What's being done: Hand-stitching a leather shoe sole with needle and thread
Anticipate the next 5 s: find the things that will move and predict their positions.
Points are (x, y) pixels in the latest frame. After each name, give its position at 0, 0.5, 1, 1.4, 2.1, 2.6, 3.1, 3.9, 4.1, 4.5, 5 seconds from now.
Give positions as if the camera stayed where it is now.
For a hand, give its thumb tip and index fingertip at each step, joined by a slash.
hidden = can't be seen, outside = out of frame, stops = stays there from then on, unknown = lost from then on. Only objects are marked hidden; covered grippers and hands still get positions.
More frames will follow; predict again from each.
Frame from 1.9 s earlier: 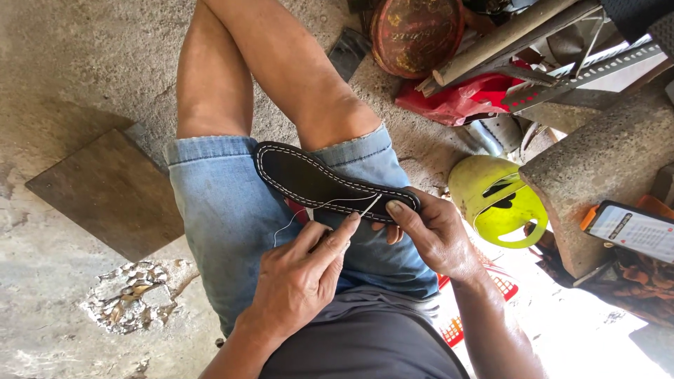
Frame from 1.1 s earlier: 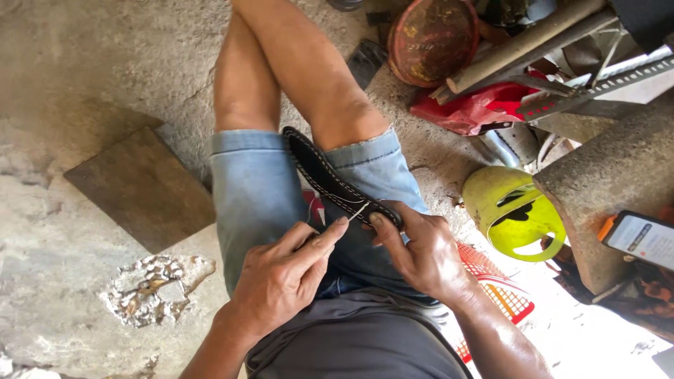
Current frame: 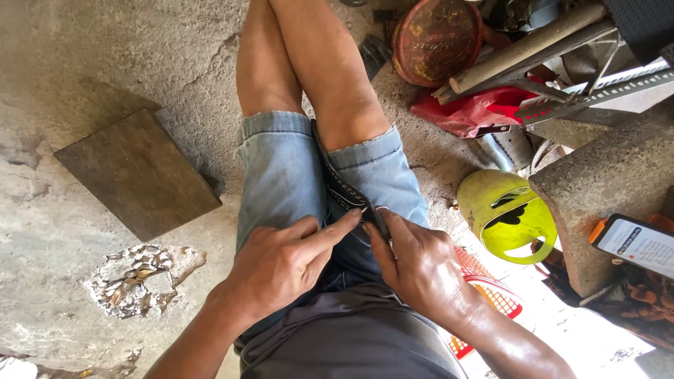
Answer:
black leather shoe sole: (347, 192) (344, 193) (323, 198) (323, 198) (323, 198) (323, 198) (333, 204) (343, 206) (340, 207) (333, 198) (337, 190)
metal stitching needle: (362, 211) (361, 207) (325, 218) (324, 218) (326, 219) (327, 220) (334, 255) (307, 256) (301, 256) (359, 262) (373, 263)
white thread: (342, 200) (335, 217) (328, 233) (326, 230) (310, 284) (310, 247) (316, 241) (272, 224) (298, 221) (414, 233) (273, 224)
left hand: (332, 245)/(358, 213) (325, 234)/(358, 210) (312, 226)/(320, 221) (317, 229)/(311, 228) (295, 242)/(267, 255) (318, 219)/(322, 210) (324, 241)/(306, 265) (179, 245)/(173, 242) (298, 234)/(295, 205) (345, 237)/(350, 223) (360, 235)/(367, 218)
right hand: (370, 235)/(378, 211) (368, 239)/(375, 215) (350, 231)/(348, 222) (346, 224)/(338, 214) (355, 294)/(351, 287) (319, 261)/(339, 209) (359, 247)/(369, 240) (367, 242)/(375, 225) (359, 244)/(369, 229) (507, 216)/(485, 237) (383, 234)/(388, 215)

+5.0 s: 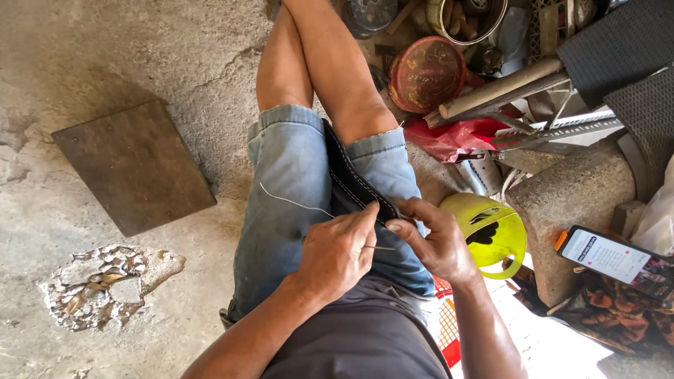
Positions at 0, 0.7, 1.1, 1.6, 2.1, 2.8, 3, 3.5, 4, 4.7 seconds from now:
black leather shoe sole: (352, 181) (356, 173) (357, 174) (353, 182) (352, 187) (336, 190) (336, 190) (336, 190) (336, 190) (340, 201)
metal stitching needle: (381, 248) (381, 195) (388, 193) (376, 201) (381, 200) (345, 208) (344, 208) hidden hidden (340, 253)
white thread: (298, 203) (298, 203) (298, 203) (298, 203) (298, 203) (363, 222) (360, 209) (316, 211) (314, 225) (318, 213)
left hand: (371, 222)/(378, 207) (353, 227)/(373, 203) (359, 222)/(384, 201) (344, 229)/(372, 205) (349, 228)/(380, 207) (341, 216)/(331, 211) (341, 218)/(326, 217) (306, 238)/(260, 250) (301, 233)/(297, 248) (346, 250)/(345, 254)
right hand: (390, 224)/(394, 208) (409, 199)/(402, 211) (410, 200)/(403, 213) (381, 217)/(392, 222) (376, 222)/(380, 215) (380, 242)/(373, 239) (369, 216)/(364, 209) (360, 221)/(358, 201) (409, 288)/(402, 285) (355, 234)/(359, 218)

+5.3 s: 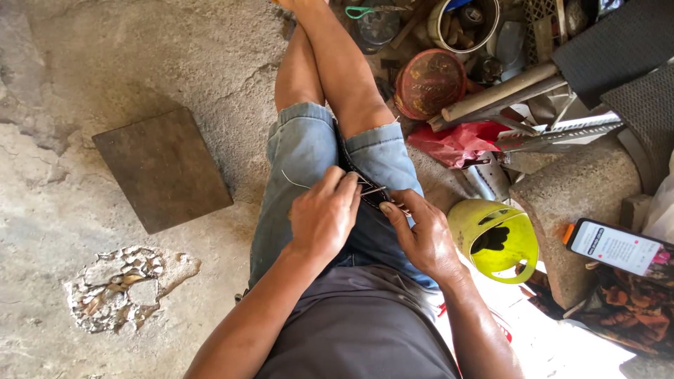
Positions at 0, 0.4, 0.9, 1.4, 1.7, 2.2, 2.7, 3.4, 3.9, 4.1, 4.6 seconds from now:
black leather shoe sole: (359, 180) (360, 181) (356, 183) (353, 182) (353, 179) (354, 173) (358, 168) (364, 166) (364, 167) (364, 167) (357, 178)
metal stitching needle: (372, 192) (314, 218) (359, 215) (367, 227) (364, 222) (373, 217) (389, 213) (385, 186) (393, 183) (393, 183) (376, 191)
white thread: (358, 181) (328, 203) (350, 194) (394, 185) (295, 200) (312, 203) stops
left hand: (360, 186)/(354, 184) (287, 231)/(301, 227) (344, 212)/(348, 205) (355, 213)/(362, 201) (355, 212)/(365, 196) (364, 210)/(378, 194) (374, 206)/(391, 189) (362, 218)/(378, 197) (369, 210)/(388, 192) (369, 211)/(388, 192) (349, 217)/(373, 196)
right hand: (385, 205)/(389, 203) (381, 206)/(385, 197) (377, 215)/(387, 197) (420, 191)/(431, 181) (376, 199)/(380, 195) (382, 217)/(392, 203) (392, 209)/(406, 217) (400, 189)/(398, 201) (400, 190)/(396, 201) (401, 190)/(397, 201) (380, 206)/(391, 216)

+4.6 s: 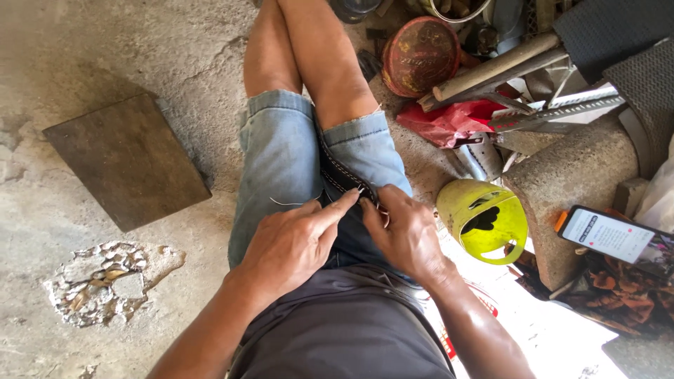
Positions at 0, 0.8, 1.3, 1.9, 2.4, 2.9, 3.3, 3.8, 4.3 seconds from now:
black leather shoe sole: (340, 173) (335, 174) (326, 179) (326, 179) (326, 179) (326, 179) (329, 184) (339, 173) (341, 175)
metal stitching needle: (361, 191) (347, 194) (337, 192) hidden hidden hidden (330, 228) (349, 207) hidden
white thread: (294, 203) (374, 191) (352, 207) (311, 202) (313, 212) (323, 199) (322, 199) (346, 191) (339, 198)
left hand: (332, 220)/(358, 195) (320, 214)/(344, 189) (331, 202)/(328, 201) (305, 223)/(265, 238) (288, 223)/(289, 238) (320, 220)/(321, 218) (335, 239)/(327, 240) (332, 206)/(342, 201) (336, 239)/(345, 232)
right hand: (366, 204)/(378, 214) (419, 182)/(435, 178) (380, 223)/(367, 223) (352, 210)/(350, 189) (392, 269)/(390, 270) (326, 222)/(338, 205) (341, 218)/(350, 208) (366, 210)/(373, 206) (367, 209)/(373, 203)

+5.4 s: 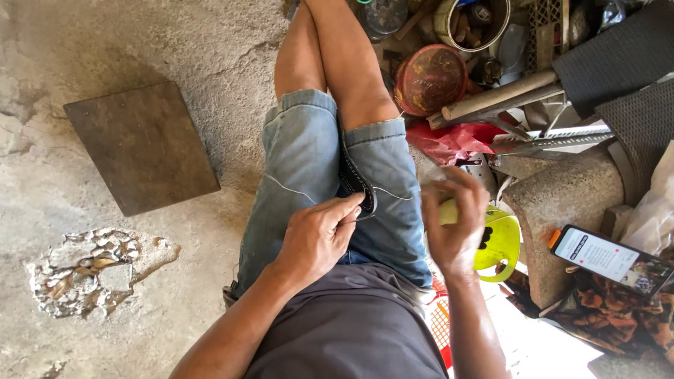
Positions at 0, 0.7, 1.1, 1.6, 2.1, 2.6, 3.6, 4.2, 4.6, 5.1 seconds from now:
black leather shoe sole: (355, 179) (361, 161) (361, 162) (365, 158) (364, 159) (364, 164) (362, 169) (357, 171) (351, 176) (351, 176)
metal stitching needle: (363, 218) (390, 212) (389, 212) (389, 180) (405, 179) (401, 184) hidden (369, 190) (373, 191) (354, 198)
white thread: (388, 193) (327, 192) (327, 192) (327, 192) (327, 192) (327, 192) (327, 192) (384, 185) (381, 198) (363, 198)
left hand: (356, 211)/(369, 199) (377, 201)/(392, 191) (379, 199)/(395, 189) (358, 198)/(369, 182) (378, 206)/(399, 188) (368, 211)/(398, 189) (374, 214)/(399, 187) (343, 208)/(362, 197) (366, 199)/(354, 206) (351, 203)/(322, 214)
right hand: (425, 190)/(436, 183) (406, 213)/(415, 181) (387, 208)/(402, 199) (405, 189)/(404, 199) (404, 187)/(399, 198) (398, 198)/(406, 205) (393, 202)/(401, 208) (391, 197)/(396, 179) (409, 215)/(398, 211) (380, 208)/(379, 182)

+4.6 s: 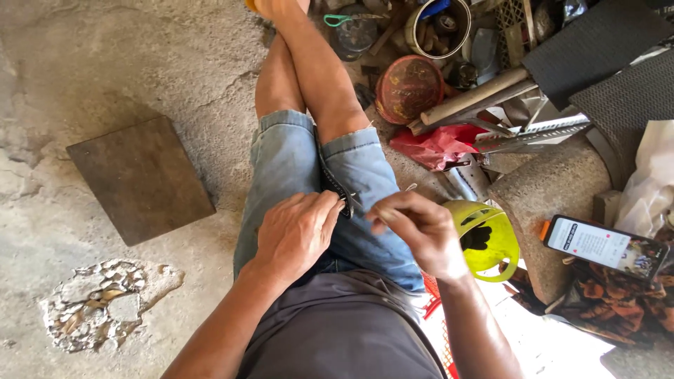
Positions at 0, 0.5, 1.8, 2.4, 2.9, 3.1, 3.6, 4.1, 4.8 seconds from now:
metal stitching needle: (348, 197) (330, 206) hidden hidden (355, 209) (354, 212) (341, 214) (326, 216) (362, 231)
white thread: (357, 203) (341, 206) (329, 204) (337, 206) (358, 191) (359, 191) (356, 198) (340, 191) (365, 197)
left hand: (340, 205)/(331, 213) (327, 210)/(301, 224) (323, 229)/(322, 229) (332, 218)/(325, 219) (343, 204)/(350, 198) (348, 198)/(353, 191) (344, 232)/(345, 236) (326, 210)/(323, 176) (352, 219)/(364, 211)
right hand: (380, 216)/(371, 214) (354, 212)/(348, 188) (331, 222)/(335, 193) (345, 221)/(356, 209) (370, 206)/(385, 209) (371, 205)/(384, 208) (375, 202)/(385, 206) (372, 206)/(386, 208) (373, 209)/(386, 208)

